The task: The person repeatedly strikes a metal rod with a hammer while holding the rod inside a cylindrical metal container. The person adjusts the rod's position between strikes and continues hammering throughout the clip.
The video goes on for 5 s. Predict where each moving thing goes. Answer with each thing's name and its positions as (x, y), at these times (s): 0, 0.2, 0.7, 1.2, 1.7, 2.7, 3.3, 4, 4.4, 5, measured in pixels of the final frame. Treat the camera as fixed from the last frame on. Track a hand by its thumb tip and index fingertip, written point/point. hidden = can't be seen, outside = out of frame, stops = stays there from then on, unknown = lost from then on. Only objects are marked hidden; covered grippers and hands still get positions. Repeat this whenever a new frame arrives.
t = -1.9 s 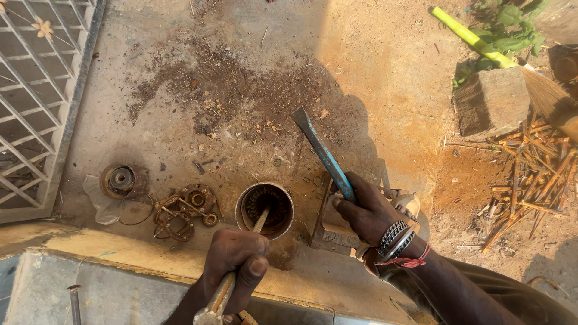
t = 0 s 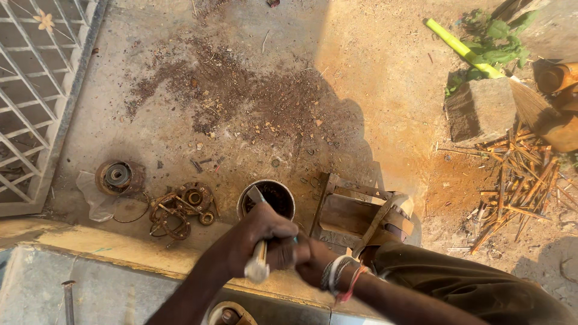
blue steel chisel: (260, 199) (302, 183) (325, 143) (321, 146) (264, 158) (273, 152) (323, 125) (281, 214) (358, 147) (313, 171)
long metal rod with flattened head: (260, 248) (244, 256) (241, 231) (248, 226) (212, 280) (197, 270) (200, 252) (249, 263) (227, 272) (226, 264)
left hand: (307, 245)/(270, 256) (280, 264)/(244, 275) (214, 292)/(207, 286) (251, 265)/(239, 272) (245, 262)/(229, 272) (219, 283)/(207, 271) (224, 263)/(210, 252) (285, 236)/(264, 259) (268, 240)/(244, 266) (258, 263)/(229, 274)
right hand: (321, 211)/(317, 204) (326, 220)/(326, 209) (339, 192)/(342, 184) (333, 191)/(341, 186) (269, 192)/(291, 173) (265, 180)/(287, 176) (326, 162)/(342, 178) (295, 232)/(296, 238) (361, 176)/(356, 186) (318, 207)/(322, 212)

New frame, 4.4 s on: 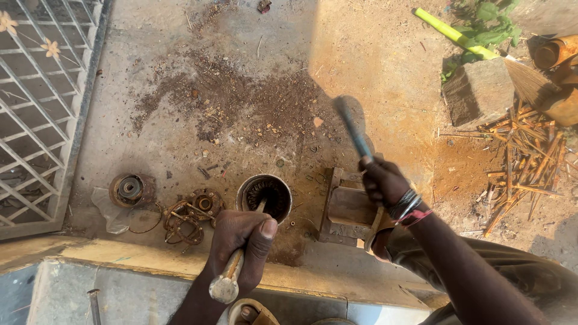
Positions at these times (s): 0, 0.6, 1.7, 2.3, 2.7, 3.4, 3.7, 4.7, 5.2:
blue steel chisel: (357, 136) (316, 163) (324, 152) (330, 156) (399, 140) (292, 202) (341, 143) (268, 187) (311, 172)
long metal rod with flattened head: (240, 252) (239, 245) (263, 200) (263, 224) (262, 222) (254, 230) (237, 237) (268, 313) (316, 212)
left hand: (276, 219)/(255, 247) (268, 240)/(243, 256) (260, 224)/(243, 242) (291, 217)/(267, 238) (298, 202)/(273, 224) (284, 217)/(262, 237) (274, 225)/(251, 245) (330, 298)/(285, 294) unknown
right hand: (363, 164)/(358, 174) (323, 197)/(328, 202) (336, 189)/(324, 179) (343, 184)/(337, 194) (364, 150)/(365, 153) (337, 187)/(335, 188) (346, 180)/(348, 178) (288, 268)/(278, 212) (292, 222)/(299, 217)

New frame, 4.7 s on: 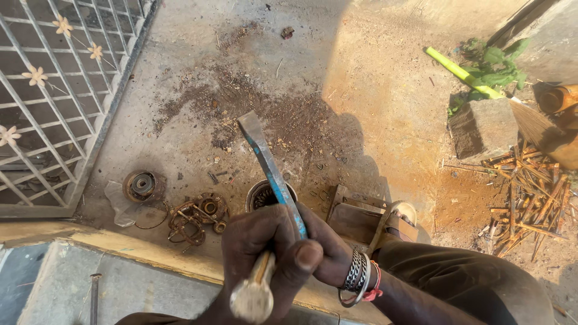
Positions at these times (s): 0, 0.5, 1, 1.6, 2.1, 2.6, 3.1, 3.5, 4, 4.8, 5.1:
blue steel chisel: (275, 177) (314, 171) (316, 156) (318, 155) (319, 152) (317, 151) (319, 152) (323, 150) (322, 154) (297, 164) (258, 185)
long metal rod with flattened head: (267, 256) (315, 208) (327, 190) (329, 188) (329, 187) (325, 185) (323, 193) (327, 190) (328, 194) (301, 214) (242, 277)
rusty cylindrical metal casing: (268, 200) (268, 200) (268, 200) (268, 200) (268, 200) (268, 200) (268, 200) (263, 202) (254, 210) stops
right hand: (285, 251)/(281, 201) (293, 214)/(299, 212) (303, 204)/(304, 193) (306, 199)/(306, 190) (305, 198)/(307, 190) (302, 198)/(305, 192) (301, 200)/(303, 196) (305, 199)/(308, 191) (301, 201)/(307, 190) (273, 222)/(284, 211) (254, 261)/(251, 211)

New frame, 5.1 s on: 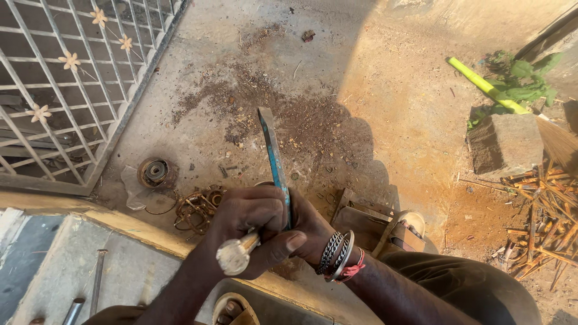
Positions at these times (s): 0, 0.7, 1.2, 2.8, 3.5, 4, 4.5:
blue steel chisel: (275, 165) (400, 133) (388, 139) (460, 133) (425, 133) (312, 195) (408, 159)
long metal rod with flattened head: (253, 238) (241, 157) (259, 166) (257, 212) (247, 211) (243, 219) (236, 216)
left hand: (311, 242)/(264, 232) (201, 173)/(193, 197) (248, 188)/(236, 206) (287, 202)/(264, 219) (269, 209)/(255, 225) (269, 216)/(246, 231) (245, 222)/(235, 234)
right hand: (264, 235)/(266, 190) (377, 176)/(379, 172) (367, 173)/(370, 172) (428, 144)/(424, 148) (408, 164)/(409, 164) (323, 223)/(327, 220) (400, 171)/(395, 175)

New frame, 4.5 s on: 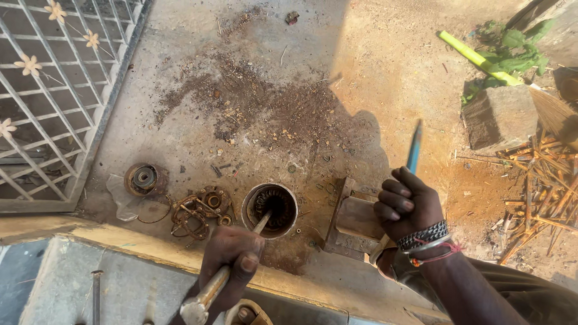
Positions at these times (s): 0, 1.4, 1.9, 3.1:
blue steel chisel: (414, 155) (397, 126) (392, 129) (369, 133)
long metal rod with flattened head: (240, 249) (255, 232) (239, 220) (263, 204)
left hand: (253, 260)/(241, 265) (254, 276)/(235, 288) (227, 261)/(220, 274) (253, 224)/(234, 244)
right hand: (406, 168)/(400, 173) (407, 171)/(385, 172) (400, 170)/(381, 173) (374, 168)/(362, 173)

